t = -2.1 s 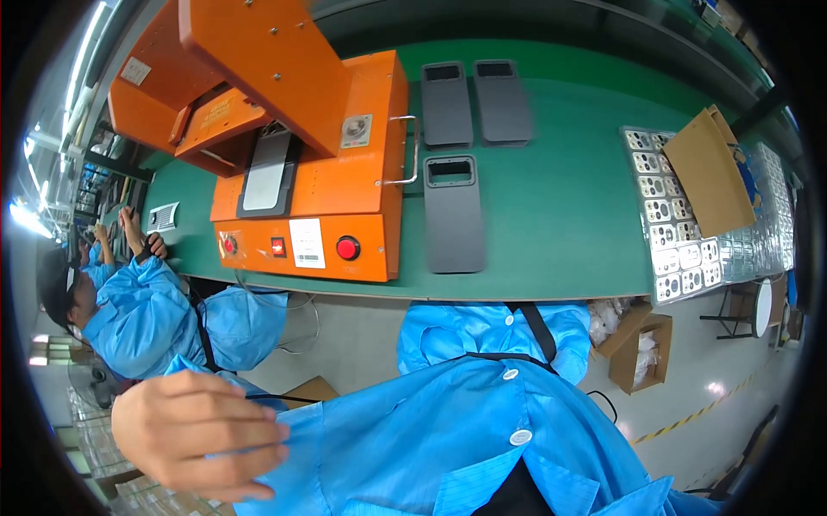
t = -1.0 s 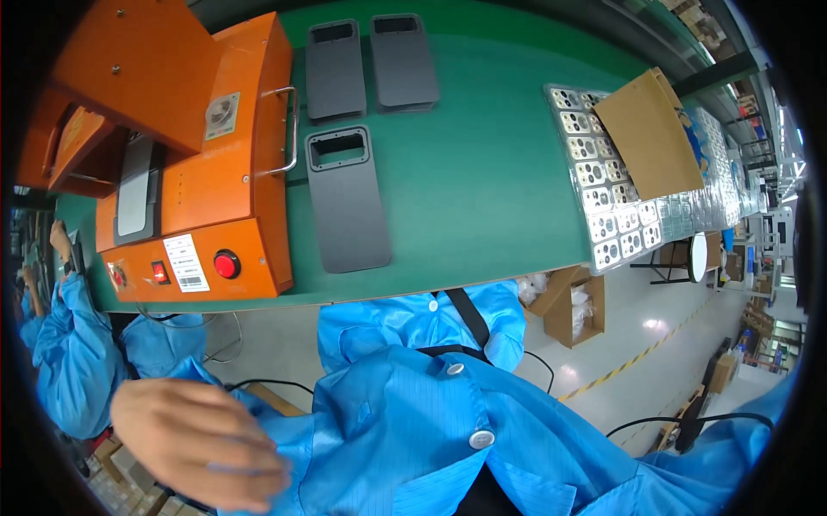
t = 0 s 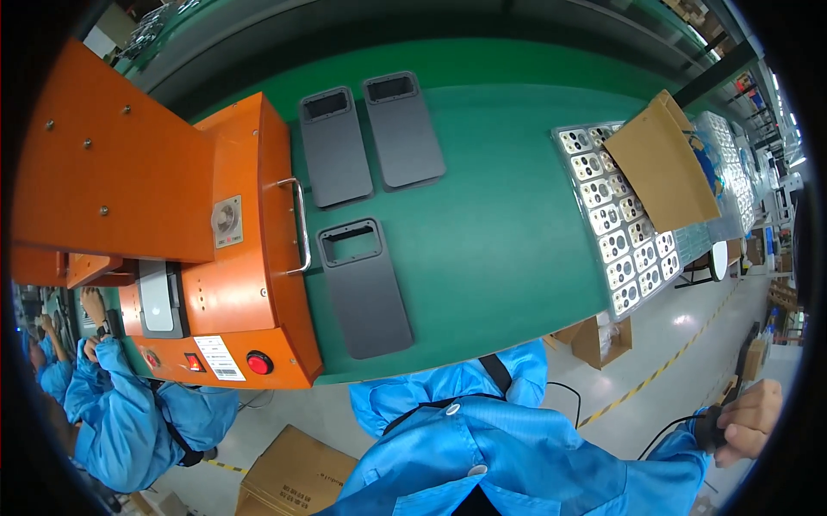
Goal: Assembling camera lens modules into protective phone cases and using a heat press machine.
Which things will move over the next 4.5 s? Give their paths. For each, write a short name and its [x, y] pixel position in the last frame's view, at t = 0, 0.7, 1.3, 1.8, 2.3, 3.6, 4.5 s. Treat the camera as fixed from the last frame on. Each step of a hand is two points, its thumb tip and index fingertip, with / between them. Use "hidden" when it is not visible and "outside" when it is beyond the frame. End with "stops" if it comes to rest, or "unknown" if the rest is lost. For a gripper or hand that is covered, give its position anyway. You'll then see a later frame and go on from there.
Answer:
open cardboard box with blue film scraps: [664, 164] [664, 164] [664, 164] [664, 164] [664, 164] [529, 78] [503, 68]
left hand: [340, 475]/[341, 468] [356, 459]/[356, 456] [341, 447]/[333, 445] [301, 280]/[317, 292] [354, 298]/[358, 303] [365, 323]/[364, 327] [422, 317]/[396, 290]
right hand: [711, 467]/[727, 438] [689, 433]/[698, 405] [687, 435]/[703, 402] [495, 274]/[491, 266] [673, 271]/[687, 255] [580, 103]/[577, 36] [595, 275]/[591, 248]

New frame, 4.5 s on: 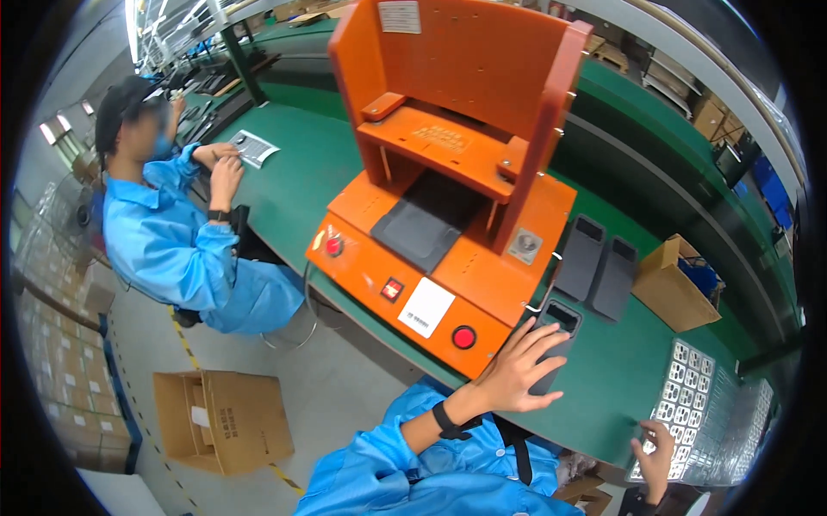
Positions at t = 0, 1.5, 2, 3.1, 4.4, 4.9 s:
silver camera lens module: hidden [670, 444] [680, 430] [590, 401] [553, 407] [563, 391]
left hand: [555, 390]/[559, 362] [524, 359]/[522, 360] [530, 359]/[522, 362] [579, 409]/[610, 390] [544, 425]/[562, 384] [561, 406]/[566, 351]
right hand: [635, 444]/[644, 426] [659, 449]/[675, 434] [677, 441]/[679, 442] [590, 415]/[591, 411] [716, 273]/[721, 273] [711, 307]/[713, 303]

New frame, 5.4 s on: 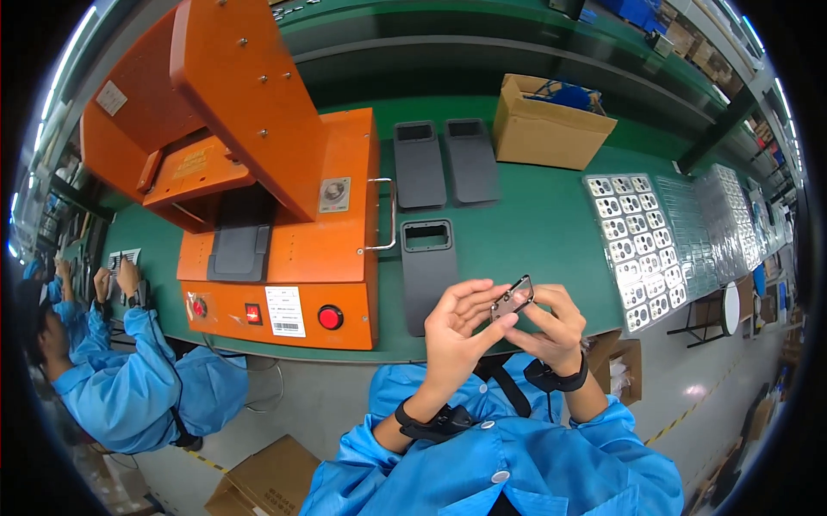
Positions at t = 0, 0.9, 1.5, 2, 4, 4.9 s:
gray phone case: [430, 275] [432, 271] [538, 317] [533, 325] [427, 343] [240, 235]
silver camera lens module: [512, 298] [523, 304] [541, 298] [538, 306] [443, 291] hidden
left hand: [508, 318]/[490, 283] [451, 295]/[424, 266] [528, 360]/[539, 318] [520, 370]/[538, 328] [403, 325]/[418, 300] [258, 236]/[231, 228]
right hand: [501, 322]/[517, 301] [525, 319]/[533, 294] [571, 323]/[538, 288] [559, 326]/[525, 292] [454, 292]/[456, 284] [492, 314]/[492, 296]

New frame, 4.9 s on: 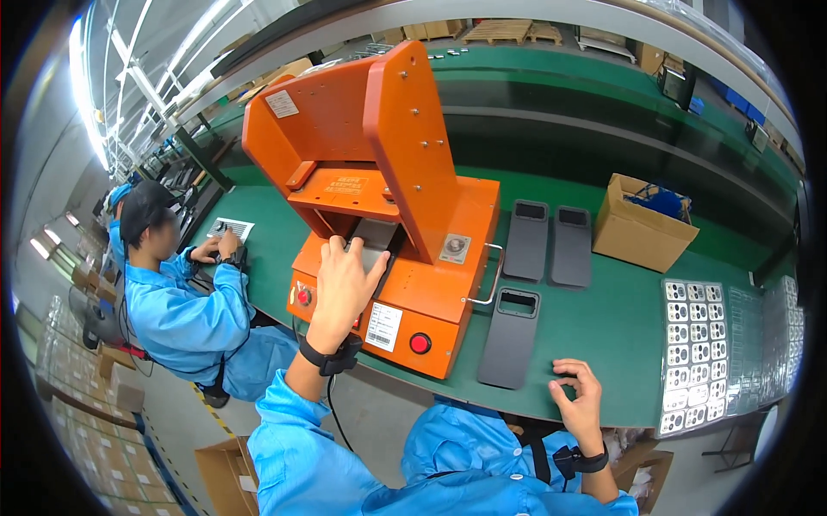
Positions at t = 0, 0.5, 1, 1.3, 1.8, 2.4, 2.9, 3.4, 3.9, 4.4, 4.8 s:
silver camera lens module: [677, 312] [677, 312] [677, 312] [677, 312] [677, 312] [676, 312] [578, 354] [547, 353] [558, 365] [564, 367] [523, 345]
left hand: [381, 257]/[358, 242] [369, 293]/[355, 270] [332, 322]/[297, 288] [307, 319]/[295, 292] [451, 377]/[455, 372] [523, 403]/[527, 400] [561, 359]/[573, 330] [541, 370]/[560, 333] [548, 373]/[571, 348] [551, 385]/[571, 350] [510, 354]/[525, 313]
right hand: [551, 382]/[556, 367] [515, 386]/[518, 370] [435, 374]/[426, 339] [423, 377]/[419, 346] [658, 359]/[658, 354] [678, 325]/[683, 318] [588, 363]/[589, 349] [558, 375]/[561, 370] [567, 372]/[568, 369] [567, 381]/[568, 376] [641, 323]/[644, 320]

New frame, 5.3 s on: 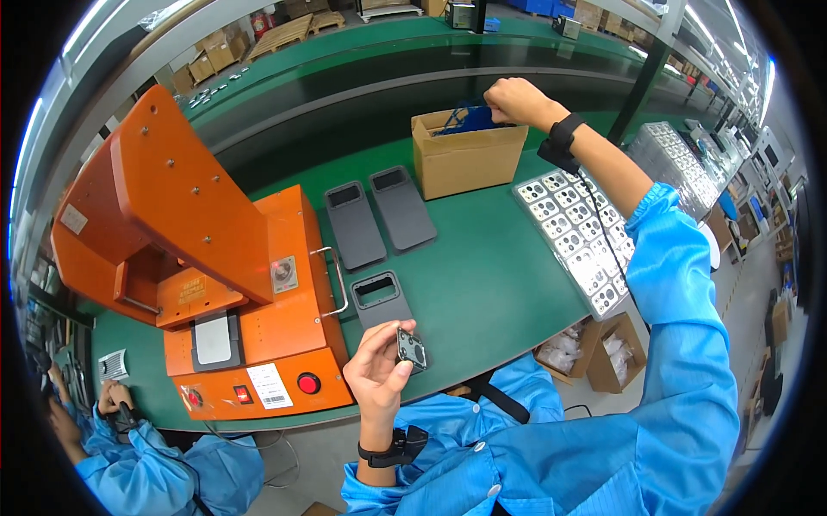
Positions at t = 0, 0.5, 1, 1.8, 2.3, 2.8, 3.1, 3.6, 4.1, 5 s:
gray phone case: [382, 310] [382, 310] [382, 310] [388, 319] [410, 309] [488, 319] [487, 325] [486, 329] [481, 329] [457, 358]
silver camera lens module: [411, 348] [428, 320] [476, 314] [494, 317] [502, 306] [497, 297] [494, 303] [494, 307] [487, 305] [455, 320]
left hand: [409, 363]/[394, 321] [421, 342]/[396, 298] [473, 339]/[456, 307] [418, 329]/[385, 310] [434, 344]/[420, 292] [486, 368]/[501, 321] [484, 374]/[498, 328] [482, 378]/[499, 330] [477, 379]/[496, 326] [363, 354]/[359, 353]
right hand: [500, 110]/[500, 106] [503, 222]/[502, 215] [472, 341]/[480, 310] [492, 339]/[497, 309] [514, 326]/[497, 300] [518, 320]/[483, 295] [520, 324]/[478, 299] [513, 329]/[477, 304] [516, 318]/[474, 303] [462, 317]/[461, 310]

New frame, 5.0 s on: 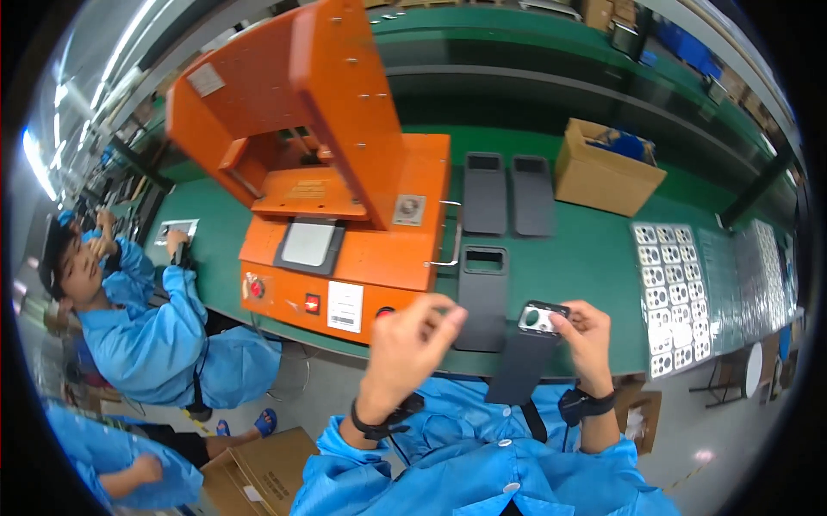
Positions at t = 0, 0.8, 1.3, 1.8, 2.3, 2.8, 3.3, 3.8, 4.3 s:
gray phone case: [308, 240] [266, 253] [243, 261] [236, 270] [236, 270] [236, 270] [236, 270] [236, 270] hidden
gray phone case: [527, 353] [554, 355] [519, 347] [438, 345] [330, 293] [319, 225] stops
silver camera lens module: hidden [271, 219] [244, 243] [243, 245] [243, 245] [243, 245] [243, 245] [243, 245] hidden
silver camera lens module: [543, 319] [570, 325] [540, 305] [456, 314] [343, 263] [338, 234] [333, 209] [330, 188] hidden
left hand: [455, 313]/[449, 310] [271, 284]/[242, 281] [250, 279]/[234, 277] [414, 363]/[434, 348] [337, 333]/[318, 293] [336, 237]/[312, 218] [334, 240]/[318, 224] [285, 303]/[275, 284] [260, 296]/[246, 279]
right hand: [548, 319]/[549, 312] [580, 323]/[580, 322] [547, 300]/[548, 296] [472, 296]/[475, 294] [521, 338]/[521, 318] [567, 340]/[567, 335] [513, 348]/[513, 342] [429, 355]/[420, 332] [396, 344]/[390, 316]

